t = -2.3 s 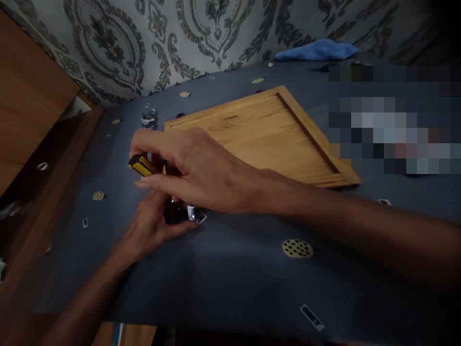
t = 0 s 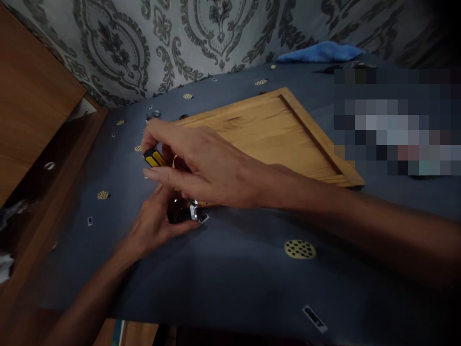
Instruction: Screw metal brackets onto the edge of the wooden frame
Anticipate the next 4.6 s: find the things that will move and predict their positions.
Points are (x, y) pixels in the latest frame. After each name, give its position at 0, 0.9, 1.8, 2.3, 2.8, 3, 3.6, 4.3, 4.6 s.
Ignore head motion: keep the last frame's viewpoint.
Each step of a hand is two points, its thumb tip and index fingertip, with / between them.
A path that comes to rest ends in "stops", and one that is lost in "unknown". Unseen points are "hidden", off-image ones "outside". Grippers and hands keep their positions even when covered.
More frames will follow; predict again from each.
yellow and black screwdriver: (159, 163) (154, 179) (166, 160) (165, 167) (164, 162) (164, 163) (163, 170) (149, 165) (155, 168)
right hand: (146, 170)/(148, 164) (137, 187)/(158, 181) (145, 165)/(176, 157) (146, 173)/(172, 166) (144, 168)/(176, 160) (144, 170)/(173, 160) (140, 182)/(154, 180) (88, 136)/(182, 145) (98, 136)/(177, 146)

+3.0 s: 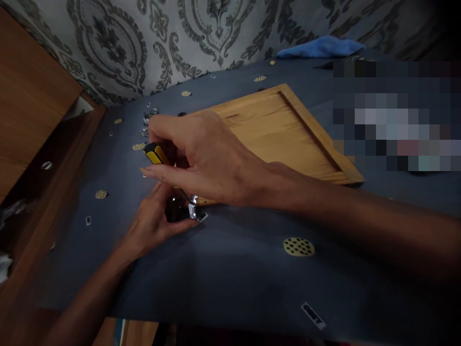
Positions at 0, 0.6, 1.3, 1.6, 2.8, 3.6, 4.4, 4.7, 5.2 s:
yellow and black screwdriver: (161, 161) (160, 168) (143, 162) (149, 165) (184, 174) (186, 174) (183, 178) (180, 183) (168, 188)
left hand: (199, 215)/(187, 190) (196, 215)/(185, 192) (197, 216)/(188, 188) (197, 218)/(188, 184) (197, 218)/(190, 183) (195, 218)/(190, 181) (196, 219)/(190, 181) (195, 218)/(191, 184) (195, 217)/(192, 187)
right hand: (140, 168)/(169, 158) (136, 181)/(150, 178) (76, 132)/(177, 141) (87, 131)/(172, 142) (166, 165)/(189, 167) (163, 168)/(195, 162) (162, 172)/(189, 168) (164, 175)/(177, 175) (142, 194)/(177, 183)

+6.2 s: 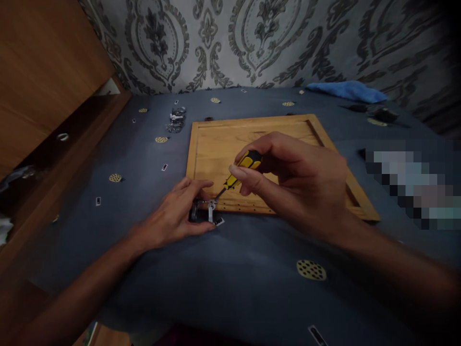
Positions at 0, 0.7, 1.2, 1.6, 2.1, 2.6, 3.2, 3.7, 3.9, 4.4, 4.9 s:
left hand: (213, 223)/(213, 186) (208, 232)/(209, 183) (201, 224)/(206, 185) (202, 221)/(206, 184) (210, 232)/(209, 186) (204, 230)/(210, 187) (216, 226)/(212, 186) (217, 225)/(214, 188) (216, 224)/(214, 189) (212, 222)/(213, 188) (211, 219)/(214, 187)
right hand: (222, 172)/(241, 172) (225, 172)/(238, 174) (227, 172)/(240, 177) (225, 174)/(240, 177) (226, 172)/(242, 177) (227, 173)/(241, 177) (225, 174)/(241, 178) (227, 175)/(241, 178) (229, 173)/(241, 176) (229, 176)/(247, 182) (225, 181)/(232, 183)

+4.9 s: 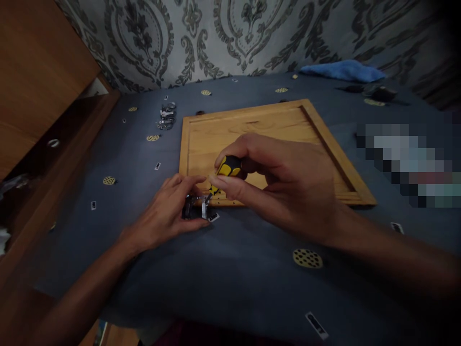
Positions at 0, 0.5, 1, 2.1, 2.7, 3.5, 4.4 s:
yellow and black screwdriver: (223, 177) (197, 169) (217, 150) (203, 169) (203, 168) (202, 169) (211, 167)
left hand: (206, 216)/(207, 183) (205, 214)/(201, 194) (204, 214)/(203, 188) (204, 214)/(198, 199) (206, 215)/(198, 199) (205, 213)/(199, 197) (206, 216)/(204, 188)
right hand: (208, 177)/(216, 178) (172, 177)/(190, 184) (173, 130)/(224, 150) (182, 160)/(190, 165) (173, 169)/(207, 169) (184, 169)/(208, 174) (184, 156)/(219, 161)

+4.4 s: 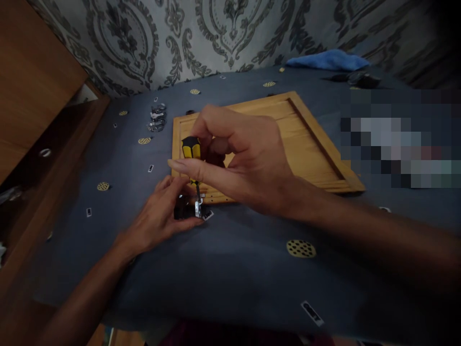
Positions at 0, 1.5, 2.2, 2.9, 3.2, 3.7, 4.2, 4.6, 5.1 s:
yellow and black screwdriver: (194, 165) (194, 158) (194, 164) (180, 171) (178, 173) (181, 176) (186, 158) (189, 159) (186, 167)
right hand: (166, 156)/(202, 158) (160, 150)/(200, 149) (167, 157)/(199, 159) (165, 183)/(166, 169) (173, 183)/(164, 168) (170, 183)/(182, 180) (156, 146)/(186, 154) (169, 158)/(188, 158) (170, 168)/(194, 166)

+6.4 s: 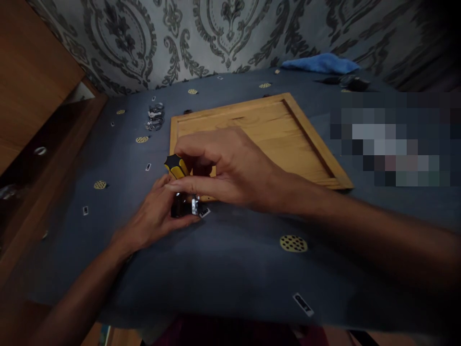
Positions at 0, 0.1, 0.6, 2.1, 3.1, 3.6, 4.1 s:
yellow and black screwdriver: (179, 173) (180, 174) (187, 155) (189, 154) (182, 161) (176, 165) (169, 168)
left hand: (200, 210)/(187, 200) (200, 210)/(188, 199) (199, 210)/(190, 195) (182, 217)/(182, 178) (183, 217)/(181, 180) stops
right hand: (164, 183)/(200, 179) (164, 186)/(199, 179) (161, 153)/(185, 159) (162, 170)/(199, 165) (162, 167)/(192, 170) (158, 171)/(185, 174) (153, 176)/(176, 177)

